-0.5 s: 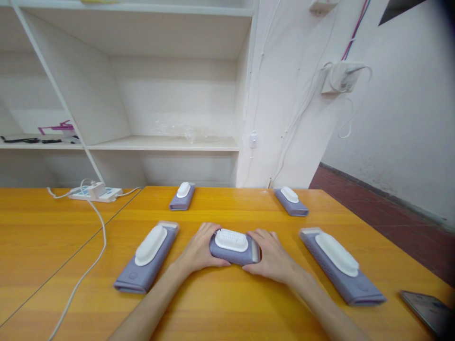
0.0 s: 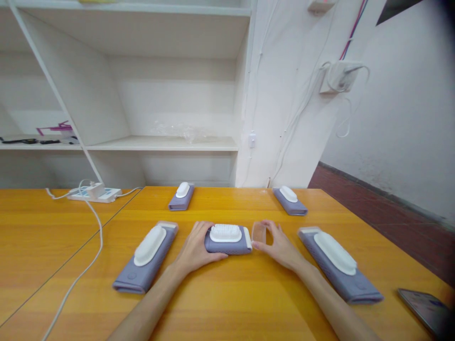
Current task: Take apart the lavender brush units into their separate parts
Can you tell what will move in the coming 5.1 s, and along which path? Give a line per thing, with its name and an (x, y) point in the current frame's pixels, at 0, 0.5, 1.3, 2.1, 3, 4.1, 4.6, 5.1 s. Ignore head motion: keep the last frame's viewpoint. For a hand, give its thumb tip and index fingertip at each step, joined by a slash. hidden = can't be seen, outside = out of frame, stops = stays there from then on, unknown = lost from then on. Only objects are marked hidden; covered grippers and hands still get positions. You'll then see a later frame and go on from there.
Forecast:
lavender brush body: (231, 243) (231, 245) (227, 242) (228, 238) (230, 251) (230, 254) (231, 253) (225, 252)
small white roller head: (247, 238) (250, 240) (249, 235) (257, 240) (262, 239) stops
white oval brush: (226, 233) (225, 235) (223, 233) (223, 231) (228, 243) (228, 243) (229, 242) (226, 239)
lavender base cap: (208, 242) (206, 244) (205, 242) (207, 240) (218, 268) (229, 274) (231, 272) (219, 277)
left hand: (224, 255)/(217, 228) (223, 259)/(217, 228) (224, 255)/(215, 226) (223, 251)/(215, 225) (226, 271)/(225, 233) (235, 289)/(226, 227) (236, 292)/(230, 227) (229, 254)/(230, 228)
right hand: (256, 241)/(261, 223) (242, 262)/(245, 231) (245, 244)/(248, 227) (259, 226)/(263, 221) (235, 258)/(236, 232) (231, 237)/(227, 225) (235, 232)/(236, 214) (238, 232)/(233, 221)

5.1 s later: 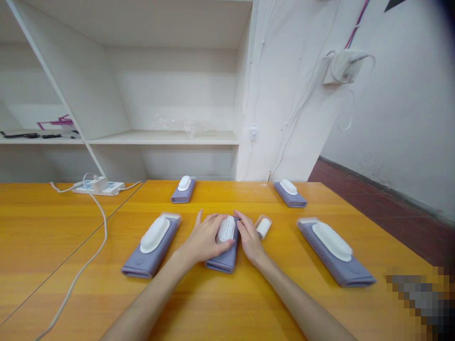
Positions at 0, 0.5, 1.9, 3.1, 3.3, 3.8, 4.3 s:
lavender brush body: (226, 242) (229, 230) (221, 241) (225, 240) (227, 238) (225, 238) (226, 231)
white oval brush: (227, 229) (225, 222) (220, 233) (224, 232) (225, 232) (223, 231) (223, 219)
lavender base cap: (220, 263) hidden (211, 250) (216, 251) (218, 247) stops
left hand: (231, 242)/(231, 218) (230, 227)/(228, 214) (238, 223)/(236, 212) (240, 216)/(238, 217) (241, 216)/(239, 217) (239, 212)/(236, 209) (224, 227)/(220, 210)
right hand: (239, 222)/(234, 213) (241, 221)/(237, 213) (212, 253)/(237, 211) (214, 255)/(238, 211) (217, 251)/(238, 209) (216, 252)/(234, 210) (214, 253)/(235, 211)

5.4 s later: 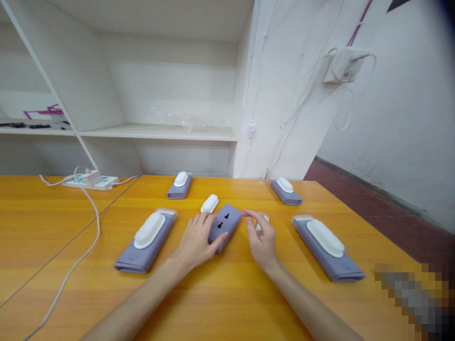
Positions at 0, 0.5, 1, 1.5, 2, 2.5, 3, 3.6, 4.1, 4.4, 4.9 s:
lavender base cap: (217, 244) (222, 243) (230, 241) (229, 241) (229, 241) (228, 240) (229, 239) (227, 239) (227, 239) (228, 239) (225, 236)
left hand: (223, 233)/(220, 218) (226, 250)/(224, 227) (231, 247)/(231, 228) (224, 247)/(225, 239) (223, 245)/(220, 246) (222, 243)/(219, 243) (220, 242)/(218, 244) (219, 242)/(218, 243) (219, 243)/(219, 243) (219, 242)/(218, 245) (217, 244)/(220, 221)
right hand: (249, 222)/(244, 215) (242, 237)/(235, 230) (240, 238)/(234, 230) (238, 242)/(234, 231) (238, 241)/(233, 231) (237, 240)/(233, 230) stops

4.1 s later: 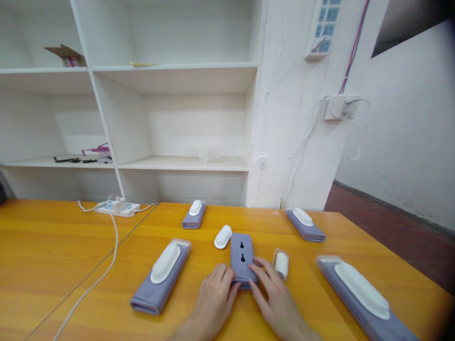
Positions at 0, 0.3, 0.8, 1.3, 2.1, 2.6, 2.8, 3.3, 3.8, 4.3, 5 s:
lavender brush body: (242, 253) (242, 253) (242, 251) (243, 253) (245, 251) (247, 249) (247, 251) (248, 250) (247, 245) (215, 223) (236, 247)
lavender base cap: (243, 279) (244, 279) (241, 275) (242, 279) (250, 280) (251, 279) (252, 281) (253, 280) (252, 280) (252, 287) (268, 268)
metal coil spring: hidden hidden hidden hidden hidden hidden hidden hidden hidden (240, 257) (268, 239)
lavender slotted oval plate: hidden hidden hidden hidden hidden hidden hidden hidden hidden (229, 233) (269, 219)
left hand: (234, 284)/(234, 284) (234, 283)/(233, 286) (232, 284)/(235, 256) (234, 284)/(240, 272) (241, 251)/(237, 243) (244, 251)/(240, 240) (243, 251)/(239, 242) (245, 250)/(241, 239) (243, 248)/(238, 236) (212, 224)/(209, 224) (234, 242)/(231, 243)
right hand: (253, 284)/(248, 267) (254, 283)/(248, 267) (254, 283)/(248, 265) (249, 279)/(252, 257) (251, 278)/(255, 248) (251, 277)/(251, 252) (251, 278)/(251, 256) (252, 276)/(250, 257) (251, 276)/(250, 261) (252, 285)/(253, 262) (268, 268)/(275, 251)

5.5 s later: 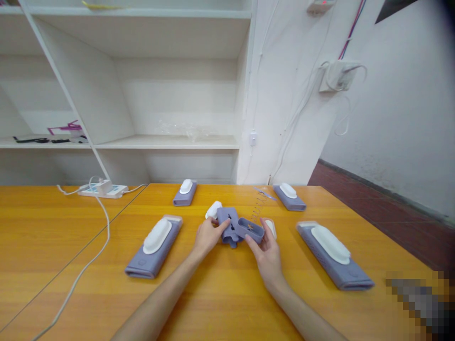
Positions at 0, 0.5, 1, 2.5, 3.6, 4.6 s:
metal coil spring: (258, 207) (251, 210) (266, 218) (235, 230) (194, 173) (224, 217)
lavender slotted oval plate: (265, 195) (253, 198) (279, 212) (227, 219) (186, 157) (244, 223)
left hand: (228, 221)/(220, 224) (217, 218)/(216, 223) (213, 217)/(214, 221) (237, 238)/(237, 222) (211, 181)/(207, 179) (227, 225)/(229, 218)
right hand: (250, 235)/(260, 219) (247, 237)/(259, 219) (248, 238)/(255, 223) (246, 246)/(249, 231) (250, 239)/(259, 228) (247, 240)/(253, 223)

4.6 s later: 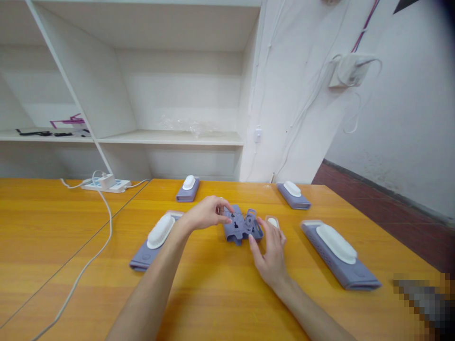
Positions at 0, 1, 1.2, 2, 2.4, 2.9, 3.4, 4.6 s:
metal coil spring: (229, 214) (212, 221) (211, 223) (237, 232) (222, 232) (203, 233) (222, 232) (211, 245)
lavender slotted oval plate: (250, 221) (249, 229) (248, 230) (247, 244) (245, 240) (258, 227) (257, 225) (227, 260)
left hand: (232, 222)/(233, 215) (258, 245)/(257, 230) (258, 246)/(254, 231) (249, 244)/(247, 234) (249, 230)/(239, 244) (241, 210)/(234, 216) (231, 199)/(225, 205) (223, 213)/(220, 209)
right hand: (252, 237)/(258, 220) (248, 241)/(258, 222) (246, 241)/(258, 224) (240, 249)/(251, 226) (249, 244)/(249, 235) (250, 234)/(264, 214) (252, 232)/(262, 213) (240, 261)/(242, 262)

